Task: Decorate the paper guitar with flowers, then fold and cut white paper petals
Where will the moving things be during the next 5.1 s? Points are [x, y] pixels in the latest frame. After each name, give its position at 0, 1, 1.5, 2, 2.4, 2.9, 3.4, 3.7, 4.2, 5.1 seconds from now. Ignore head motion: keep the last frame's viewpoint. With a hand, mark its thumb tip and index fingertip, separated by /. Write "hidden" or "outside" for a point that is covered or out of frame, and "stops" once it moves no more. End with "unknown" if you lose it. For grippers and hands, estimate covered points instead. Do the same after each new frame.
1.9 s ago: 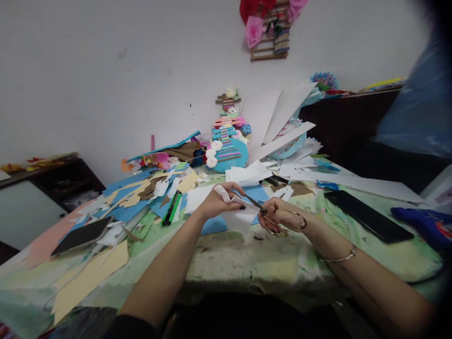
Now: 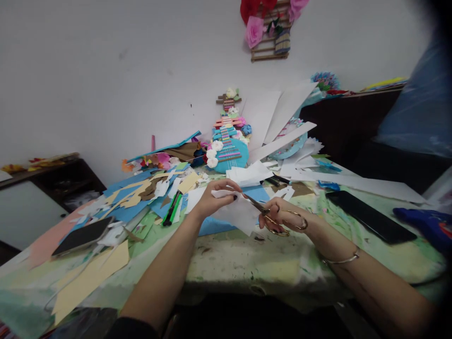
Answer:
white paper sheet: [239, 212] [238, 214] [239, 216] [242, 218] [245, 219] [245, 220] [246, 222] [245, 220] [241, 211] [244, 215]
left hand: [237, 198]/[240, 192] [238, 199]/[233, 196] [242, 208]/[231, 202] [245, 210]/[228, 201] [245, 213]/[230, 203] [244, 215]/[231, 204] [243, 216]/[231, 204] [244, 214]/[231, 202] [237, 197]/[234, 193] [241, 205]/[240, 200]
right hand: [267, 219]/[262, 228] [270, 222]/[263, 231] [264, 223]/[256, 229] [263, 223]/[256, 229] [265, 224]/[259, 232] [261, 226]/[258, 233] [263, 227]/[263, 233] [264, 229]/[264, 233] [265, 215]/[263, 225] [267, 218]/[260, 228]

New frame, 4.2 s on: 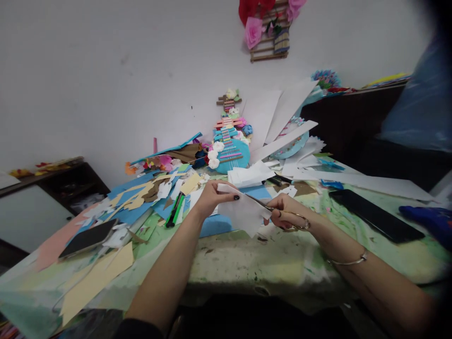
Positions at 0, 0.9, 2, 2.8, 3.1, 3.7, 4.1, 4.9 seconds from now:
left hand: [239, 198]/[236, 193] [244, 205]/[242, 200] [245, 206]/[243, 203] [246, 208]/[244, 207] [247, 209]/[245, 207] [240, 197]/[241, 195] [242, 200]/[244, 198] [244, 207]/[244, 203]

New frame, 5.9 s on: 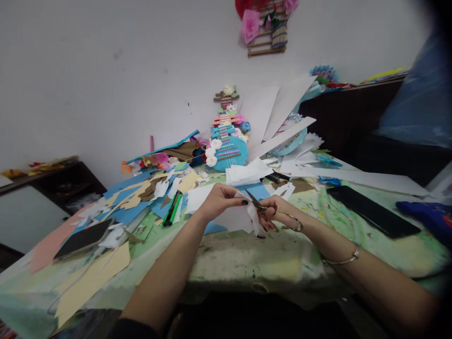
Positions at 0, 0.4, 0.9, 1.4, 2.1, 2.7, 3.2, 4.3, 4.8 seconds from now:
gold-handled scissors: [264, 209] [264, 209] [265, 210] [268, 205] [284, 187] [287, 187] [285, 187] [286, 189] [283, 187]
white paper sheet: [237, 218] [236, 219] [238, 222] [242, 222] [206, 198] [208, 200] [209, 198] [200, 198] [200, 198]
white paper sheet: hidden hidden hidden hidden [251, 170] [251, 170] [251, 170] [259, 169] [269, 206]
left hand: [247, 203]/[247, 202] [248, 205]/[247, 205] [249, 207]/[247, 207] [248, 208]/[245, 207] [217, 185]/[213, 181] [219, 185]/[219, 178] [210, 206]/[217, 196] [260, 182]/[257, 185] [264, 179]/[255, 174]
right hand: [266, 212]/[261, 223] [267, 213]/[263, 225] [260, 219]/[269, 224] [258, 215]/[257, 215] [273, 183]/[282, 193] [275, 183]/[282, 193] [273, 184]/[281, 193] [271, 181]/[279, 190] [272, 187]/[280, 193]

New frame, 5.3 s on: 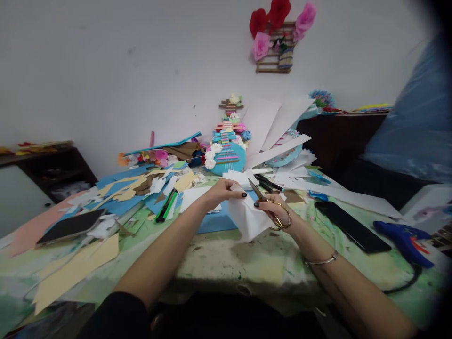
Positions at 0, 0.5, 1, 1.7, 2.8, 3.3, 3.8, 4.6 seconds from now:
gold-handled scissors: [267, 204] [263, 204] [264, 203] [258, 213] stops
white paper sheet: [246, 213] [236, 213] [239, 210] [229, 208] [229, 221] [229, 221] [227, 219] [229, 213]
left hand: [246, 196]/[242, 196] [242, 189]/[238, 187] [249, 190]/[242, 195] [232, 186]/[221, 185] [240, 198]/[228, 195] [241, 206]/[226, 197] [240, 204]/[224, 194] [234, 198]/[222, 192]
right hand: [254, 204]/[258, 210] [254, 209]/[253, 210] [253, 208]/[253, 208] [271, 201]/[254, 227] [270, 201]/[253, 226] [266, 206]/[251, 228] [256, 214]/[263, 230] [261, 212]/[252, 230]

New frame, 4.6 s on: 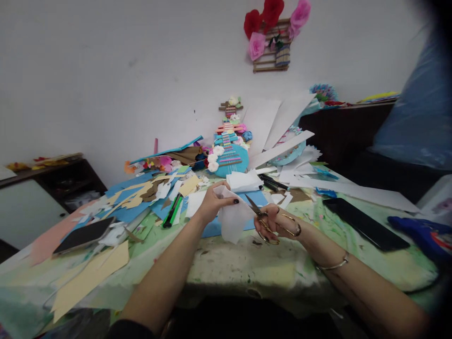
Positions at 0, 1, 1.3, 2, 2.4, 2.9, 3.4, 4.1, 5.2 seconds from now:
left hand: [239, 200]/[227, 194] [242, 204]/[229, 197] [238, 202]/[230, 195] [236, 201]/[232, 192] [232, 196]/[232, 188] [237, 205]/[237, 195] [242, 210]/[243, 199] [242, 214]/[244, 200] [244, 213]/[245, 210]
right hand: [267, 213]/[259, 232] [271, 214]/[255, 215] [269, 210]/[254, 213] [271, 207]/[249, 211] [272, 210]/[244, 215] [273, 210]/[245, 215] [266, 215]/[246, 217] [263, 222]/[256, 222] [265, 214]/[252, 223]

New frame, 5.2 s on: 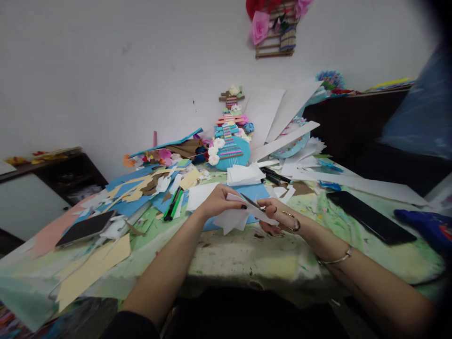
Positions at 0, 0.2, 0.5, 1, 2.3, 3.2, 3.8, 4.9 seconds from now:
gold-handled scissors: [265, 209] [265, 210] [266, 208] [267, 209] [265, 212] [289, 186] [283, 188] [280, 189]
white paper sheet: [236, 215] [236, 215] [235, 211] [236, 215] [234, 226] [230, 208] [207, 195] [208, 195]
white paper sheet: [245, 173] [245, 173] [245, 173] [245, 173] [245, 173] [245, 173] [245, 173] [257, 197]
left hand: [246, 206]/[247, 204] [246, 206]/[245, 204] [240, 200]/[242, 201] [241, 201]/[241, 202] [250, 213]/[250, 212] [222, 199]/[226, 188] [213, 188]/[217, 181] [264, 198]/[259, 201]
right hand: [268, 207]/[255, 217] [268, 214]/[261, 217] [270, 208]/[259, 215] [273, 208]/[252, 217] [265, 220]/[261, 220] [275, 187]/[279, 184] [269, 185]/[277, 189] [267, 190]/[271, 191]

